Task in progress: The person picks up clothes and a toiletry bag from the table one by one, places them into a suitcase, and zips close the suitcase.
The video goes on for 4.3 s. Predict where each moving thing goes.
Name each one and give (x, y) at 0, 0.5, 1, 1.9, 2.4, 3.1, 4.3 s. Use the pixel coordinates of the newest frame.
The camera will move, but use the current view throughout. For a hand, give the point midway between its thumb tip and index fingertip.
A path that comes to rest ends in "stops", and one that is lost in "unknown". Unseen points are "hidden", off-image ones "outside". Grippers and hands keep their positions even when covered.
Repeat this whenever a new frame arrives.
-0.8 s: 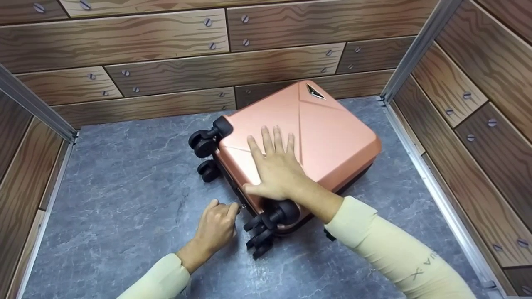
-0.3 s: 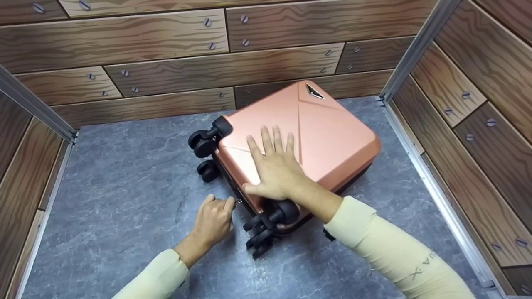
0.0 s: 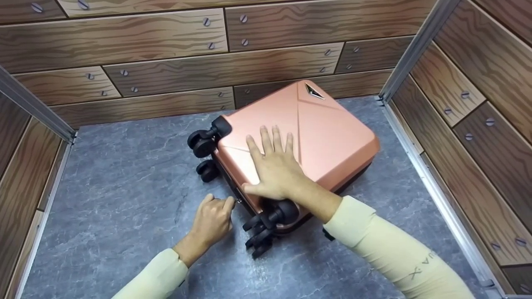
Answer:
left hand: (237, 208) (232, 204) (227, 197) (224, 189) (225, 182) (221, 177) (216, 167)

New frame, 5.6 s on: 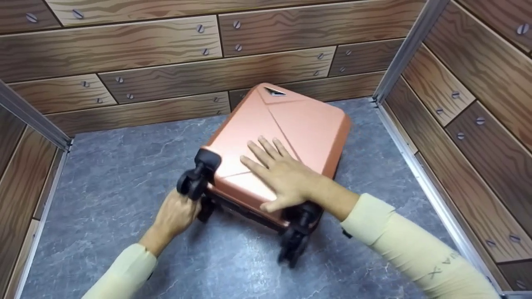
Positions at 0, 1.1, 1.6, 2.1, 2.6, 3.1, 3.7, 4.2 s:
rose-gold hard-shell suitcase: (275, 154) (286, 135) stops
left hand: (212, 196) (263, 211) (262, 211) (252, 213) (247, 211) (245, 210) (238, 203) (235, 193)
right hand: (259, 185) (280, 154) (280, 157) unknown

